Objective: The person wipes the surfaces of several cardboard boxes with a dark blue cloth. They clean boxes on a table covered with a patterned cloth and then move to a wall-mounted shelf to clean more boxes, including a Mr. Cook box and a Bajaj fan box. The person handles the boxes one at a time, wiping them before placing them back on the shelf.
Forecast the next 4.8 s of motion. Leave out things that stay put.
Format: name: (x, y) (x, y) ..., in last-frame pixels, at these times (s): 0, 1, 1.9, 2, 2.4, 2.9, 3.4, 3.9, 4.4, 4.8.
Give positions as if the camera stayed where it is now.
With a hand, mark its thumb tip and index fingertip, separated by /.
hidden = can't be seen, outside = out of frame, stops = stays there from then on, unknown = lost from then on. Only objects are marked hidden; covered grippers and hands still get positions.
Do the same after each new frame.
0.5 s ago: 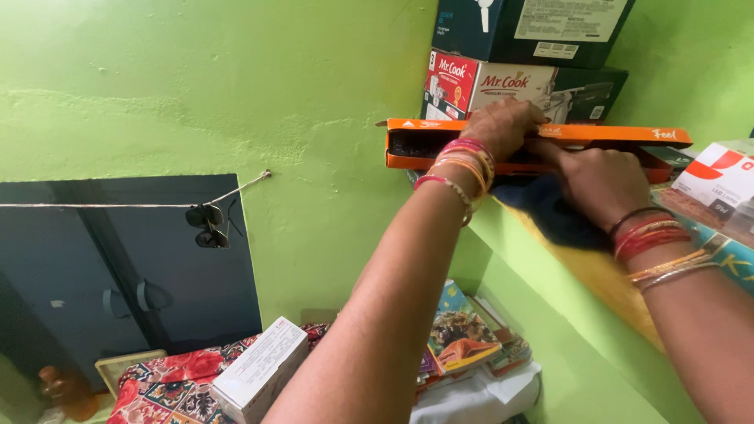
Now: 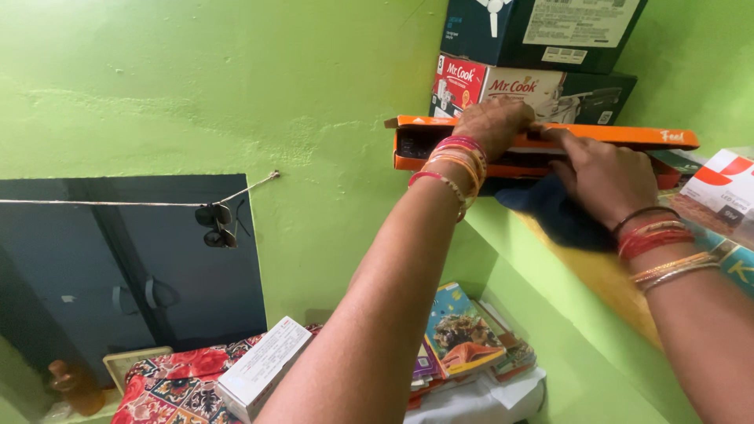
left hand: (524, 129)/(531, 124) (533, 151)/(531, 124) (516, 169)/(530, 149) (526, 170)/(530, 150) (530, 157)/(534, 144) (526, 163)/(534, 139) (532, 154)/(545, 139) (530, 155)/(549, 145) (538, 163)/(547, 153) (550, 163)/(555, 162)
right hand: (553, 163)/(551, 138) (547, 159)/(554, 146) (548, 176)/(551, 173) (551, 181)/(543, 177) (555, 176)/(555, 167) (570, 177)/(557, 154) (556, 176)/(564, 174) (553, 168)/(562, 151) (556, 166)/(566, 146) (581, 162)/(568, 141)

